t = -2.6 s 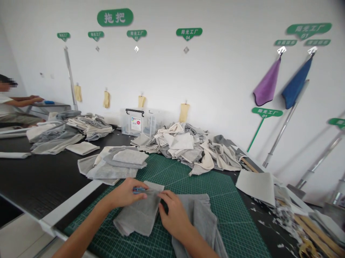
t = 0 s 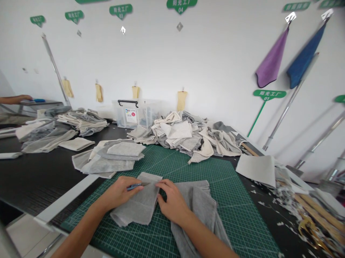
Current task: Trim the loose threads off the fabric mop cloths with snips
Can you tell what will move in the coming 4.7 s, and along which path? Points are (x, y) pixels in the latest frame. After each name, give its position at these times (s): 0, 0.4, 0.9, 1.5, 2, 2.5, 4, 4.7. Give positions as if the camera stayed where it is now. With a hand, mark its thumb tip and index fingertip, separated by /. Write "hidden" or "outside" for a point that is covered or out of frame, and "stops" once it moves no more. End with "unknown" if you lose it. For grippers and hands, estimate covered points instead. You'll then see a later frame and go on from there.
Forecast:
blue-handled thread snips: (136, 186) (137, 184) (138, 186) (137, 184) (137, 184) (137, 186) (142, 193) (135, 194)
left hand: (142, 187)/(143, 186) (142, 187)/(144, 184) (142, 188)/(144, 186) (141, 187)/(143, 183) (141, 186)/(143, 183) (142, 188)/(144, 184) (142, 197)/(148, 189) (139, 197)/(143, 193)

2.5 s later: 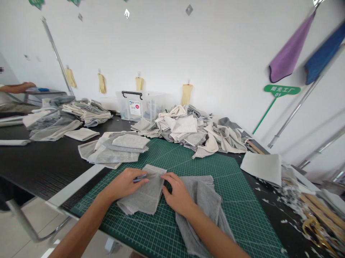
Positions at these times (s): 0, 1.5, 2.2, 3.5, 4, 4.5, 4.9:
blue-handled thread snips: (143, 178) (147, 185) (141, 185) (145, 178) stops
left hand: (147, 180)/(149, 177) (148, 188)/(153, 181) (145, 188)/(149, 184) (150, 181)/(151, 177) stops

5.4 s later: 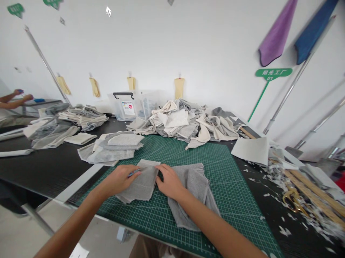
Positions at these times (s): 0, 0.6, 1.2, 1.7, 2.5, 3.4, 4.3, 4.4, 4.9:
blue-handled thread snips: (137, 171) (135, 176) (133, 171) (130, 166) (108, 163) (115, 165) (181, 168) (184, 166) (179, 171)
light gray folded cloth: (141, 183) (143, 182) (140, 183) (140, 182) (143, 168) (115, 137) stops
darker gray wrinkled cloth: (194, 193) (194, 193) (194, 193) (194, 193) (194, 193) (194, 193) (189, 197) (189, 196) (188, 199)
left hand: (140, 174)/(143, 169) (137, 180)/(141, 174) (137, 173)/(139, 169) (133, 168)/(134, 163) (110, 162)/(116, 162) (117, 164)/(121, 164) (187, 171)/(189, 167) (189, 169)/(191, 165) (184, 173)/(185, 172)
right hand: (159, 177)/(154, 167) (159, 177)/(154, 167) (159, 177)/(154, 167) (159, 176)/(154, 167) (139, 170)/(134, 170) (152, 144)/(149, 139) (202, 181)/(195, 172) (203, 182)/(195, 172) (201, 179)/(194, 171)

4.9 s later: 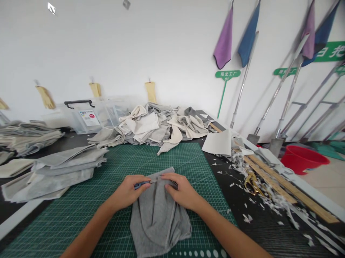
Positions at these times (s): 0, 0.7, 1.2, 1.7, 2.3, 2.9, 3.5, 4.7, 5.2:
blue-handled thread snips: (144, 183) (147, 183) (146, 182) (145, 185) (144, 184) (143, 185) (143, 186) (145, 192) (146, 198)
darker gray wrinkled cloth: (158, 214) (158, 190) (158, 188) (154, 195) (155, 199) (153, 200) (153, 202) (156, 210) (158, 213)
left hand: (150, 184)/(153, 182) (148, 185)/(151, 183) (146, 184)/(152, 181) (148, 187)/(152, 184) (147, 188)/(151, 184) (146, 187)/(151, 185) (147, 188)/(150, 183) (148, 196)/(153, 188) (148, 204)/(153, 197)

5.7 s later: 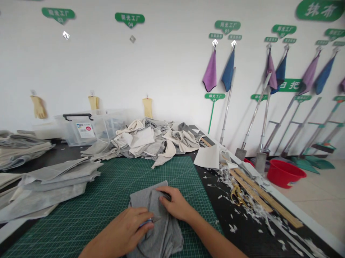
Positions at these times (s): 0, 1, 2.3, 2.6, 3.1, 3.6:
blue-handled thread snips: (148, 221) (151, 211) (143, 209) (146, 206) (155, 187) (153, 194)
darker gray wrinkled cloth: (159, 225) (161, 225) (161, 225) (161, 220) (162, 207) (162, 205)
left hand: (150, 226)/(156, 221) (155, 216)/(159, 208) (144, 213)/(147, 208) (146, 210)/(152, 200) (158, 190)/(162, 186) (155, 197)/(158, 190)
right hand: (163, 198)/(156, 189) (174, 178)/(171, 177) (175, 193)/(174, 193) (170, 204)/(172, 201) (171, 202)/(170, 200) (169, 206)/(169, 201)

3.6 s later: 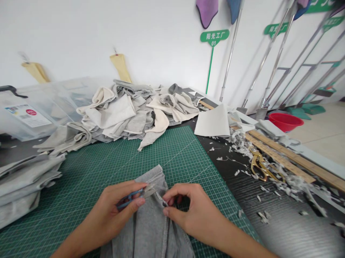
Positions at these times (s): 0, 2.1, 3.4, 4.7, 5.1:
blue-handled thread snips: (137, 196) hidden (145, 223) outside outside
darker gray wrinkled cloth: (148, 226) (142, 236) (139, 242) (137, 217) (136, 219)
right hand: (165, 211)/(163, 203) (168, 209)/(153, 215) (155, 214)/(149, 199) outside outside

